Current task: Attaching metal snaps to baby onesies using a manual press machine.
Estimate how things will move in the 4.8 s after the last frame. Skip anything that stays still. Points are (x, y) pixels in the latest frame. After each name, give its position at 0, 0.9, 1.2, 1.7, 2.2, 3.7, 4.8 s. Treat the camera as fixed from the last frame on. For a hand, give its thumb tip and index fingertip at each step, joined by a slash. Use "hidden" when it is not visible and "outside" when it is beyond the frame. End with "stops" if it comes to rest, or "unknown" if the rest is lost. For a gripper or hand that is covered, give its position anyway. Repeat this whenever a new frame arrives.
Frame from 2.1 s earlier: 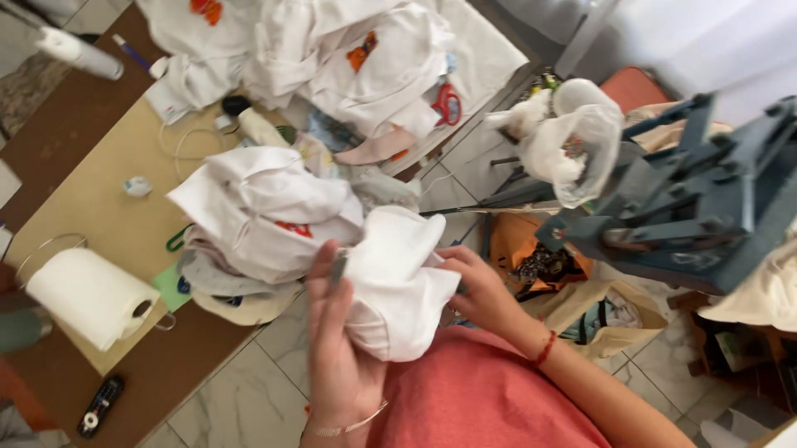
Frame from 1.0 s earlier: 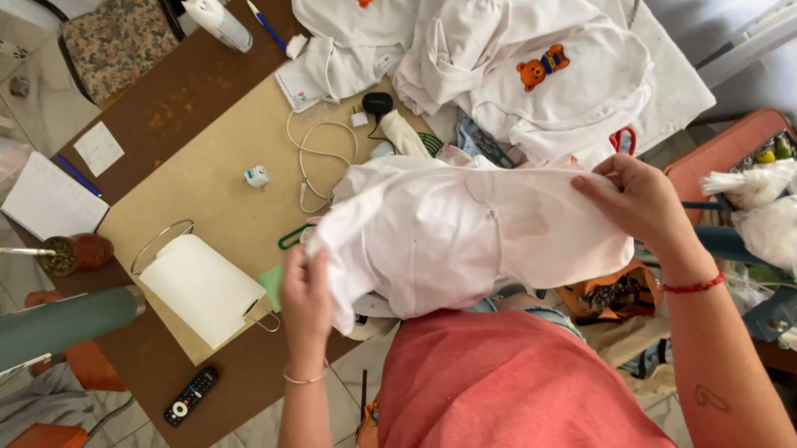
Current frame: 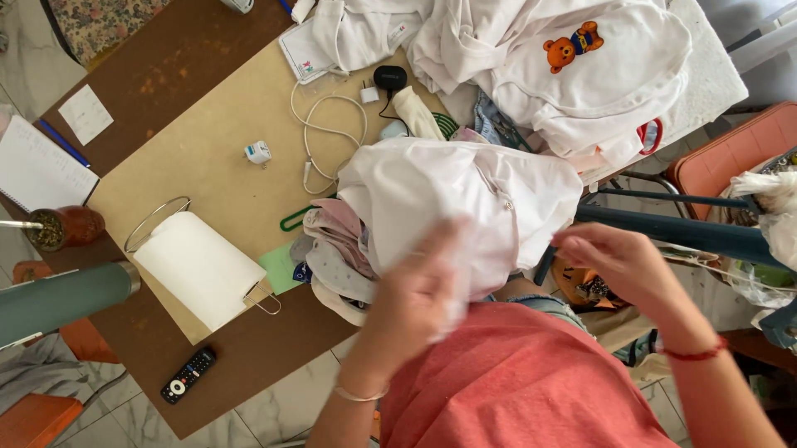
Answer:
white baby onesie with teddy bear print: (463, 218) (461, 216) (456, 215) (468, 214) (466, 214) (463, 199) (466, 213)
red-handled scissors: (650, 133) (650, 133) (650, 133) (650, 133) (650, 133) (448, 224) (682, 125)
left hand: (443, 266)/(439, 244) (421, 140)/(408, 140) (408, 133)/(390, 138) (424, 156)/(406, 158) (396, 124)/(386, 130) (390, 133)/(384, 139) (396, 133)/(399, 128)
right hand: (559, 243)/(548, 241) (524, 173)/(518, 159) (504, 137)/(505, 125) (546, 147)/(547, 139) (605, 147)/(604, 140) (460, 232)/(448, 259) (656, 148)/(660, 152)

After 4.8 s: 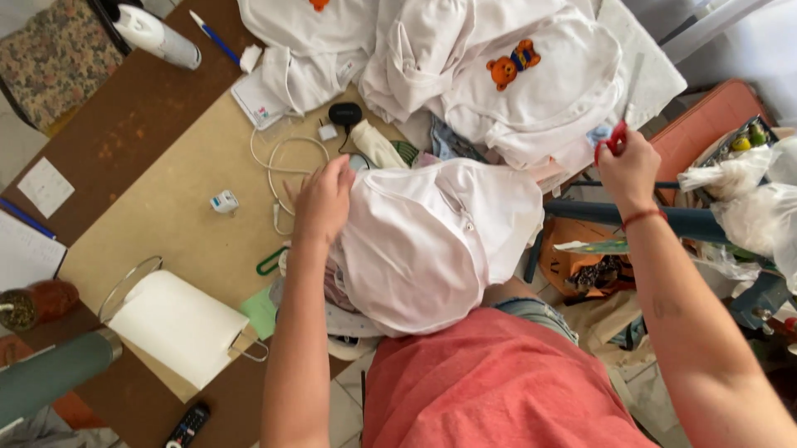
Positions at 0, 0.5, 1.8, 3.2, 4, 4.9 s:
white baby onesie with teddy bear print: (430, 243) (426, 236) (448, 228) (526, 280) outside (795, 344)
red-handled scissors: (620, 128) (597, 137) stops
left hand: (348, 177)/(352, 170) (369, 170)/(353, 175) (466, 231)/(452, 224) (604, 365)/(562, 335) outside outside
right hand: (602, 152)/(605, 155) (515, 154)/(504, 140) (479, 227)/(475, 231) (565, 330)/(557, 329) outside outside/(795, 324)

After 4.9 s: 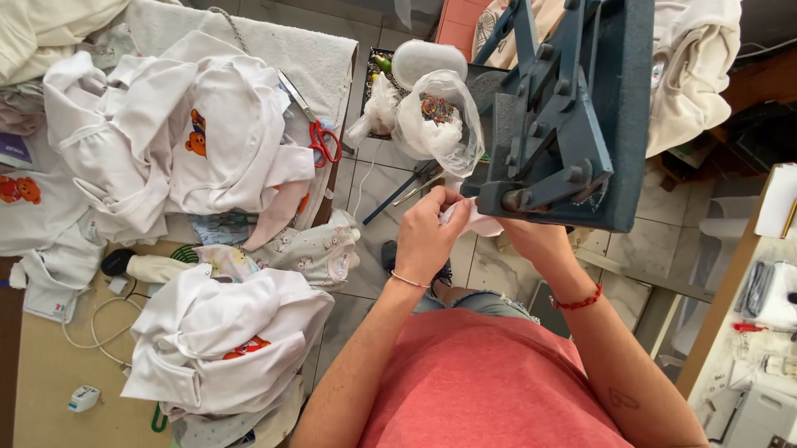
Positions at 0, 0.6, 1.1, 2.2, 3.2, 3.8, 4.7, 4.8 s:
white baby onesie with teddy bear print: (476, 221) (456, 199) (464, 225) outside (165, 359) (172, 350) (190, 350) (210, 343)
left hand: (468, 203)/(464, 207) (464, 198)/(462, 199) (459, 196)/(459, 195) outside (178, 361)/(172, 352) (194, 338)/(189, 338) (165, 329)/(178, 328) (135, 325)/(144, 318)
right hand: (479, 206)/(477, 201) (494, 199)/(490, 197) (510, 196)/(506, 196) (359, 378)/(359, 354) (215, 330)/(222, 319) (215, 330)/(216, 325) (217, 327)/(228, 322) (225, 322)/(235, 320)

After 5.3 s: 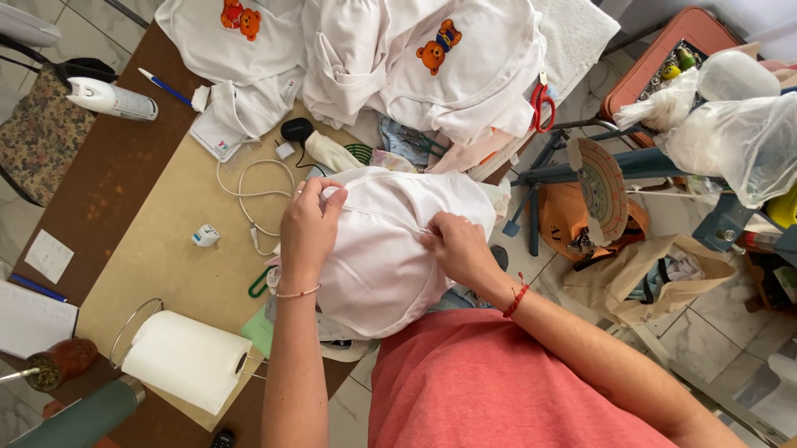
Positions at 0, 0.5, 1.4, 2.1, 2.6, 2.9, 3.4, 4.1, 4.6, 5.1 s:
white baby onesie with teddy bear print: (389, 246) (388, 248) (412, 337) (422, 239) (424, 245) (394, 256) (388, 250) (399, 247) (412, 242) (396, 255)
left hand: (341, 189)/(335, 188) (333, 193)/(336, 191) (375, 414)/(358, 389) (477, 282)/(447, 236) (425, 279)/(429, 275) (497, 293)/(428, 240) (455, 287)/(423, 237) (436, 294)/(443, 279) (471, 317)/(468, 303) (344, 224)/(340, 238)
right hand: (421, 237)/(430, 238) (429, 235)/(433, 234) (508, 315)/(488, 281) (483, 196)/(495, 197) (486, 193)/(494, 203) (437, 247)/(447, 256) (439, 253)/(438, 251) (543, 139)/(544, 128) (531, 132)/(529, 117) (422, 178)/(422, 164)

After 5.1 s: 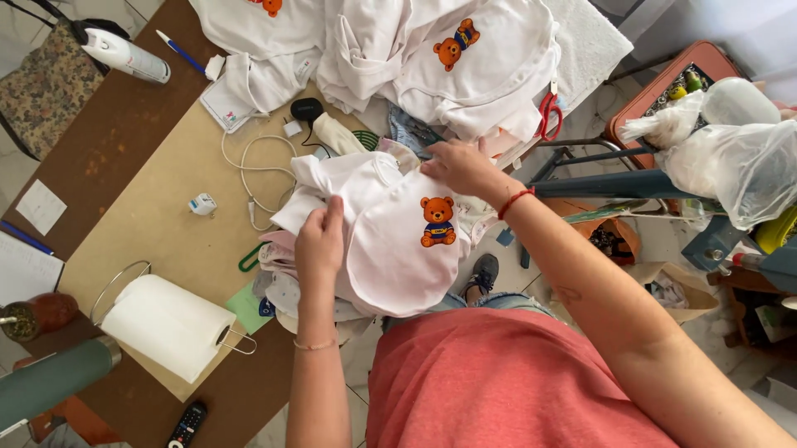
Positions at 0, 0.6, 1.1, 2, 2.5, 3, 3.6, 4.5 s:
white baby onesie with teddy bear print: (392, 236) (390, 218) (378, 229) (381, 229) (380, 226) (387, 225) (377, 228) (385, 224)
left hand: (345, 197)/(339, 213) (333, 187)/(316, 174) (315, 214)/(334, 211) (336, 226)/(326, 225) (340, 231)/(331, 224) (335, 228)/(323, 225) (325, 225)/(321, 220) (336, 232)/(328, 233)
right hand: (426, 164)/(427, 152) (437, 148)/(445, 133) (360, 226)/(357, 222) (337, 221)/(346, 217) (342, 221)/(348, 212) (424, 154)/(425, 148) (367, 209)/(372, 204) (343, 242)/(357, 230)

